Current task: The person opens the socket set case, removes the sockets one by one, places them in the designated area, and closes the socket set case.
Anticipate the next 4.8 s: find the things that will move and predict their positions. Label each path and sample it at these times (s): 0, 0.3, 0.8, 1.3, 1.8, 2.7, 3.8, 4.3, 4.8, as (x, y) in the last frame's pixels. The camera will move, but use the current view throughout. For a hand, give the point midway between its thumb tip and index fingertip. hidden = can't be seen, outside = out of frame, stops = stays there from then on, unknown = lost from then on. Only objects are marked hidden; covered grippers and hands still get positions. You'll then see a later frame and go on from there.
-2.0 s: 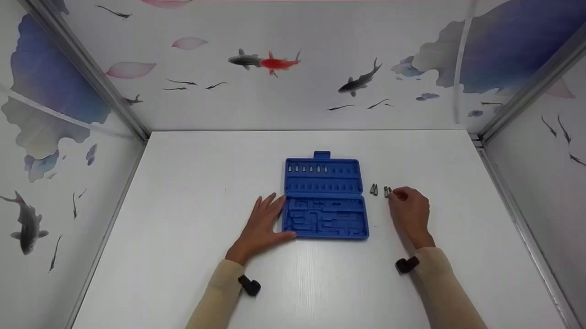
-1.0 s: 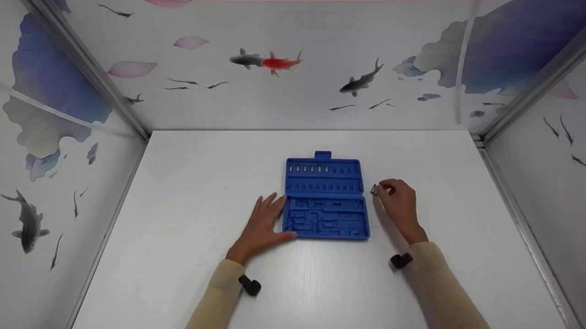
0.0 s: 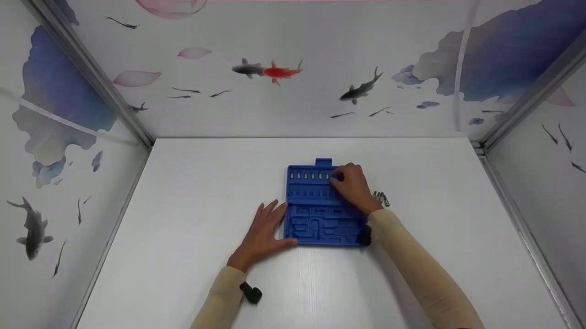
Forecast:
small silver socket: (327, 176) (327, 176) (328, 175) (328, 173) (333, 168) (394, 189) (391, 201) stops
right hand: (335, 177) (333, 176) (332, 175) (332, 175) (338, 170) (396, 191) (396, 203) (394, 202) (374, 191)

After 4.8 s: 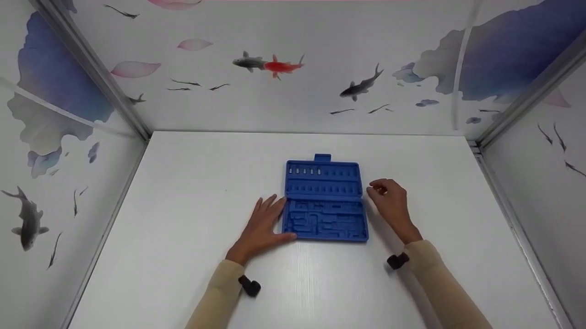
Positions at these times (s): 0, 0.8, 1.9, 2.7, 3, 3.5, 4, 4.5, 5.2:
small silver socket: (319, 172) (319, 172) (319, 172) (320, 171) (337, 164) (373, 179) (399, 192) (395, 197) (391, 199)
right hand: (373, 188) (339, 178) (323, 171) (325, 170) (340, 166) (375, 179) (398, 195) (398, 202) (395, 202)

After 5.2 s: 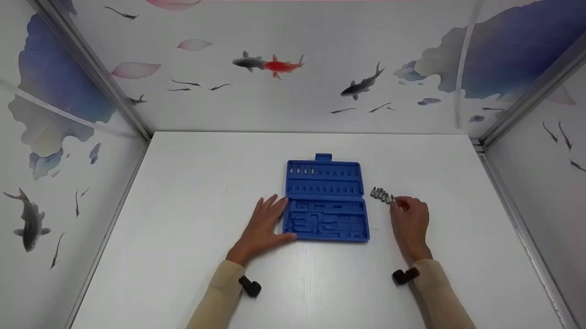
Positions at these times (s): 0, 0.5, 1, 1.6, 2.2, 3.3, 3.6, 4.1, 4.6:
right hand: (396, 202) (401, 191) (374, 181) (342, 178) (322, 173) (317, 170) (318, 170) (318, 171) (320, 166)

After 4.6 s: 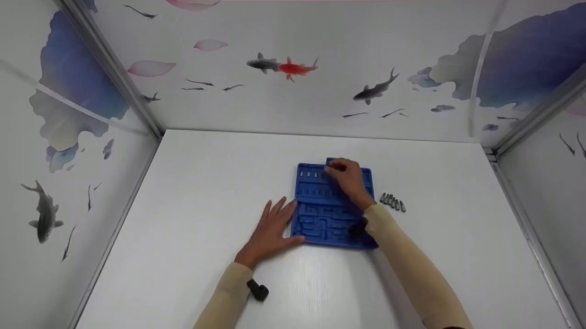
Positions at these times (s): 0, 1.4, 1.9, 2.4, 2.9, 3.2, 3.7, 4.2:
small silver socket: (327, 166) (410, 201) (412, 206) (409, 206) stops
right hand: (330, 169) (409, 204) (414, 210) (412, 209) (410, 209) (409, 208) (399, 204) (356, 192)

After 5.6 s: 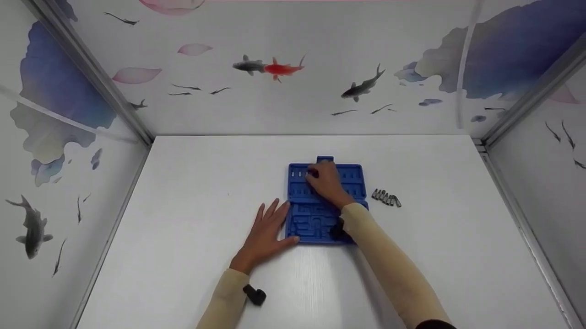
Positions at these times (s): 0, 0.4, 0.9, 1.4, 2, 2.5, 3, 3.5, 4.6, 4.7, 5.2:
small silver socket: (307, 174) (308, 173) (309, 172) (323, 171) (355, 185) (381, 195) (409, 203) (405, 202) stops
right hand: (311, 172) (312, 173) (312, 173) (327, 173) (357, 187) (385, 197) (409, 205) (407, 204) (405, 199) (405, 196) (374, 187)

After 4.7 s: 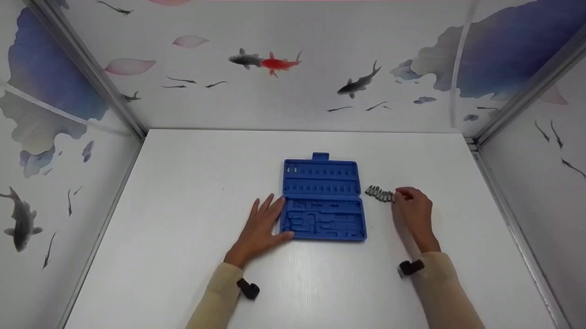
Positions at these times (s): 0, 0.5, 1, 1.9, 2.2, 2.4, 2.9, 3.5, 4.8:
small silver socket: (296, 170) (296, 170) (296, 170) (296, 170) (296, 169) (296, 170) (296, 169) (297, 165) (358, 179)
right hand: (398, 192) (368, 183) (339, 183) (305, 172) (300, 169) (300, 169) (300, 169) (301, 169) (361, 181)

